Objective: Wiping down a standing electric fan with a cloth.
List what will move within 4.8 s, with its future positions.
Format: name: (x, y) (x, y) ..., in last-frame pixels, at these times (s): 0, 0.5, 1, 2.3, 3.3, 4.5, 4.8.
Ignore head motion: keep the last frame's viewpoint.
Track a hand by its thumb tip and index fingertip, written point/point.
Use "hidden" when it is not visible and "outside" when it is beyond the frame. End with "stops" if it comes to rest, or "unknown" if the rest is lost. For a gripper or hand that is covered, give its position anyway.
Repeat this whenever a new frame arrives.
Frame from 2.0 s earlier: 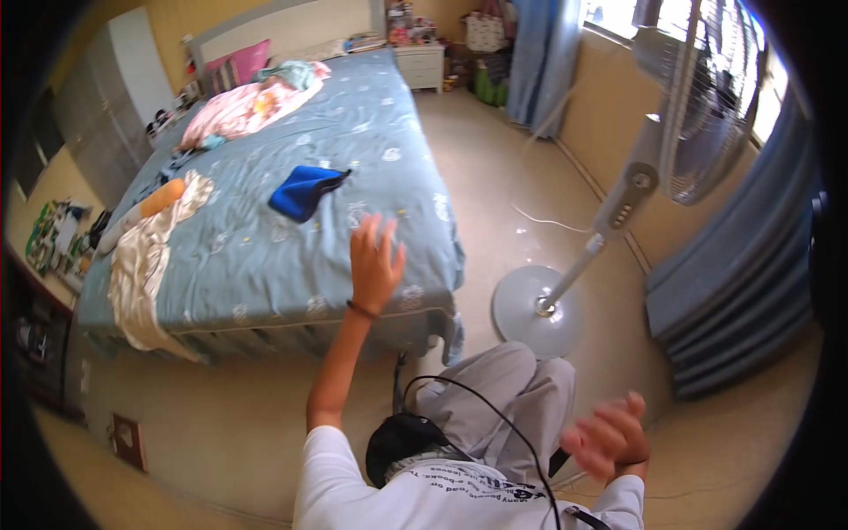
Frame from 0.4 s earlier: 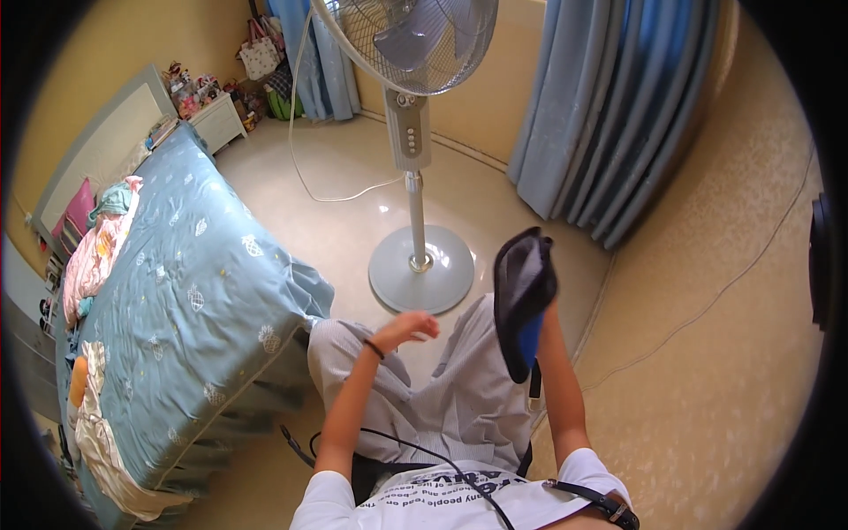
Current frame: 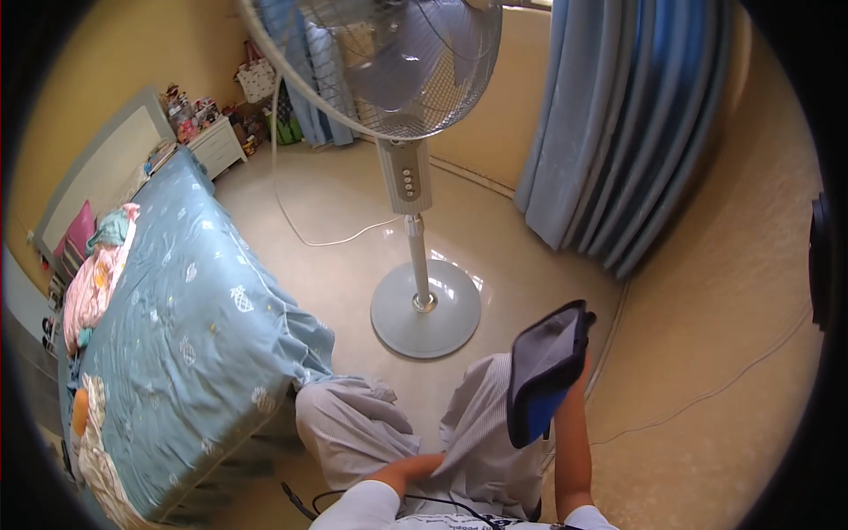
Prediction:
blue and grey cloth: (546, 368) (547, 351) (533, 335) (532, 353) (505, 163) (585, 61) outside
grey standing electric fan: (403, 143) (403, 143) (403, 143) (403, 143) (402, 123) (396, 132) (386, 123)
left hand: (444, 472)/(449, 475) (400, 419)/(400, 421) (388, 377)/(384, 379) (438, 315)/(430, 311) (327, 109)/(279, 69) (270, 124)/(265, 92) (269, 124)/(264, 92)
right hand: (584, 342)/(571, 330) (591, 339)/(577, 331) (560, 309)/(555, 303) (545, 315)/(550, 301) (516, 90)/(501, 82) outside unknown

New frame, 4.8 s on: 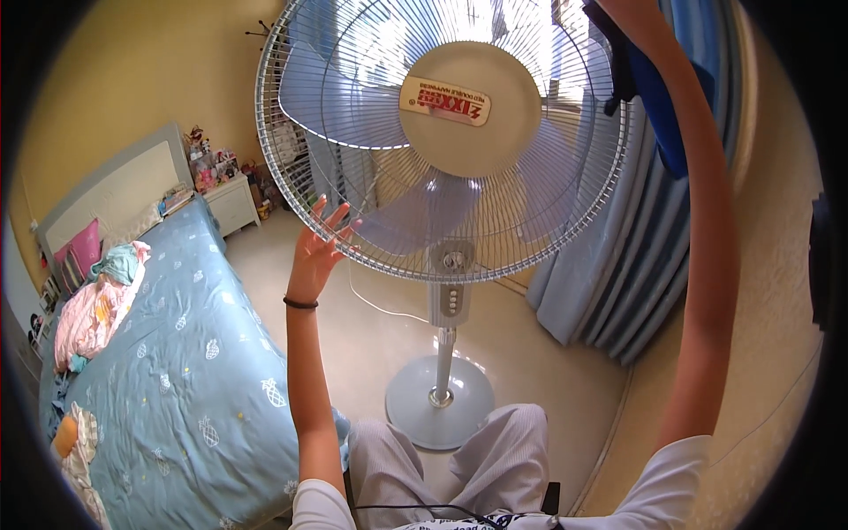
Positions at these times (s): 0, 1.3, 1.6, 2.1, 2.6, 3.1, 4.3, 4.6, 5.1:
blue and grey cloth: (652, 86) (638, 58) (659, 104) (674, 159) (676, 142) (534, 374) (442, 521) (437, 528) (433, 529)
left hand: (336, 241)/(326, 198) (447, 282)/(466, 283) (451, 284)/(465, 281) (447, 279)/(460, 276) (446, 286)/(454, 281) (490, 401)/(485, 338) (437, 503)/(449, 512) (428, 520)/(442, 527) (424, 526)/outside
right hand: outside outside outside (611, 10)/outside outside (594, 273)/(568, 271) outside outside outside

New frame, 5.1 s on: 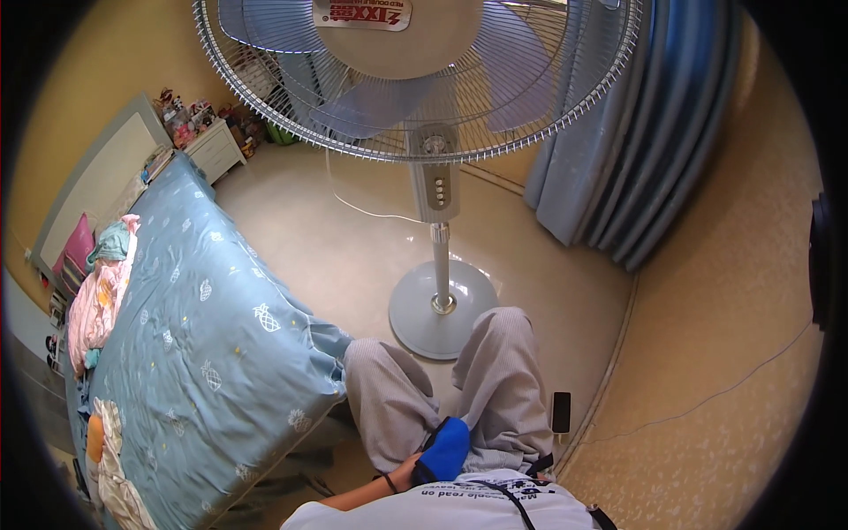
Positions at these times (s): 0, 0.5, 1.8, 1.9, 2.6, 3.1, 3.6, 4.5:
blue and grey cloth: (444, 450) (437, 455) (442, 275) (447, 280) (477, 290) (492, 264) (467, 283) (436, 306)
left hand: (434, 447)/(447, 453) (436, 447)/(449, 454) (430, 276)/(438, 247) (438, 279)/(443, 248) (420, 272)/(417, 266) (448, 284)/(428, 245) (406, 217)/(404, 219) (442, 242)/(447, 226)
right hand: (505, 465)/(501, 458) (507, 467)/(501, 459) (449, 307)/(460, 263) (460, 298)/(467, 268) (539, 246)/(521, 247) (546, 200)/(516, 199) (558, 209)/(560, 199) (492, 262)/(479, 264)

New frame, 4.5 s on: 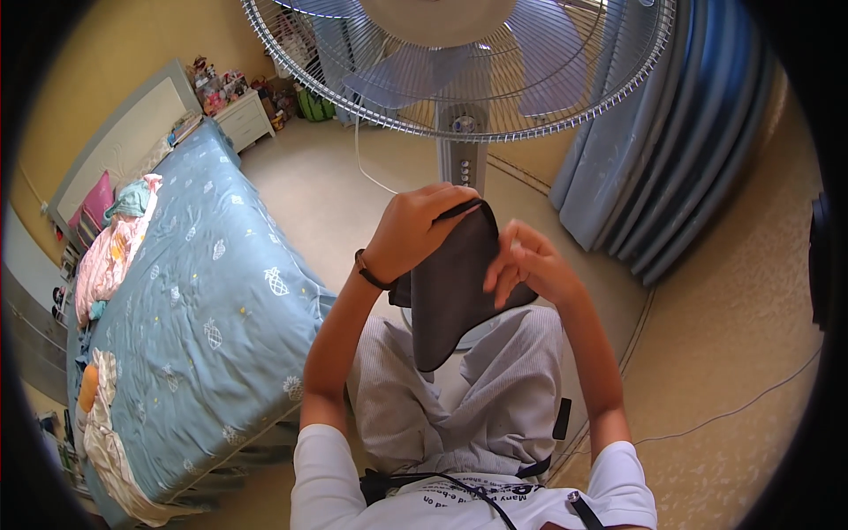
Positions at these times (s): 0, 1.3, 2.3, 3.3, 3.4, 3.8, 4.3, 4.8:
blue and grey cloth: (453, 278) (494, 278) (494, 286) (471, 265) (471, 269) (485, 276) (504, 273) (554, 221)
left hand: (467, 214)/(475, 199) (465, 289)/(460, 246) (455, 293)/(461, 245) (465, 234)/(457, 216) (468, 236)/(466, 215) (483, 239)/(485, 236) (506, 255)/(517, 250) (463, 193)/(473, 188)
right hand: (515, 241)/(502, 243) (504, 250)/(488, 235) (511, 277)/(486, 236) (511, 261)/(510, 250) (524, 246)/(526, 236) (519, 243)/(509, 233) (522, 228)/(502, 213) (582, 190)/(587, 163)

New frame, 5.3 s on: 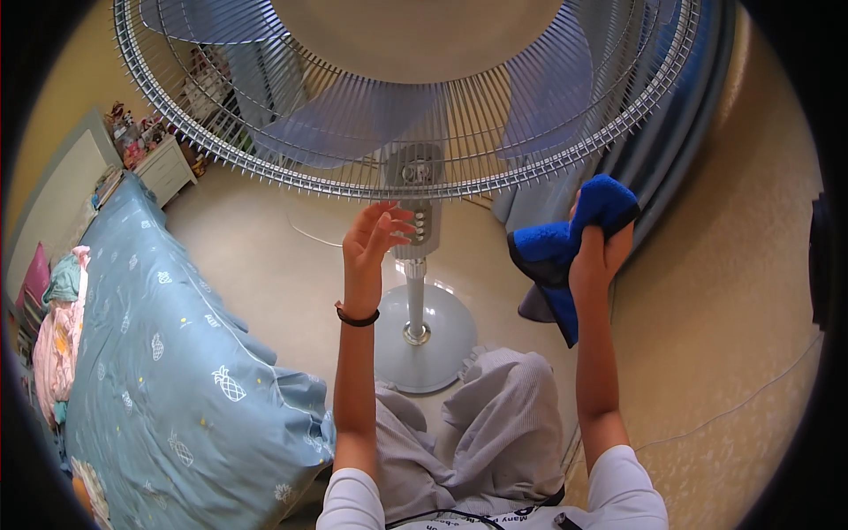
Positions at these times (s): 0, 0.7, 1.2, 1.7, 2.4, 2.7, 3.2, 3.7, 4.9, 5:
blue and grey cloth: (563, 249) (535, 234) (522, 236) (530, 220) (533, 221) (532, 237) (534, 232) (529, 232) stops
left hand: (386, 219)/(395, 203) (380, 245)/(383, 201) (386, 244)/(388, 198) (389, 244)/(389, 197) (396, 247)/(393, 198) (394, 244)/(395, 199) stops
right hand: (590, 222)/(591, 197) (520, 222)/(533, 216) (509, 229)/(521, 217) (515, 216)/(529, 207) (520, 203)/(537, 195) (524, 220)/(535, 209) (526, 220)/(540, 212) (521, 220)/(533, 215) stops

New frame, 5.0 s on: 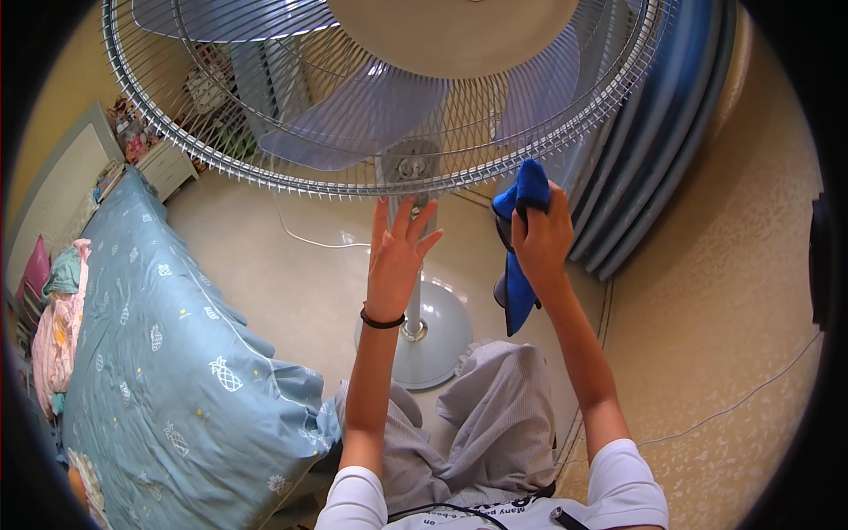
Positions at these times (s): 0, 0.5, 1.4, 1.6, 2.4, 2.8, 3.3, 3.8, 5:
blue and grey cloth: (518, 231) (519, 212) (520, 211) (514, 221) (506, 217) (503, 240) (503, 219) (502, 234) (506, 239)
left hand: (382, 236)/(389, 191) (368, 232)/(387, 192) (336, 228)/(382, 194) (335, 229)/(381, 193) (343, 227)/(391, 197) (343, 228)/(391, 198) (342, 228)/(388, 198) (343, 227)/(389, 198) (347, 216)/(317, 192)
right hand: (517, 213)/(524, 204) (514, 196)/(522, 183) (517, 194)/(525, 183) (515, 203)/(520, 190) (506, 200)/(515, 186) (504, 223)/(509, 206) (504, 203)/(512, 186) (504, 219)/(509, 209) (508, 223)/(513, 216)

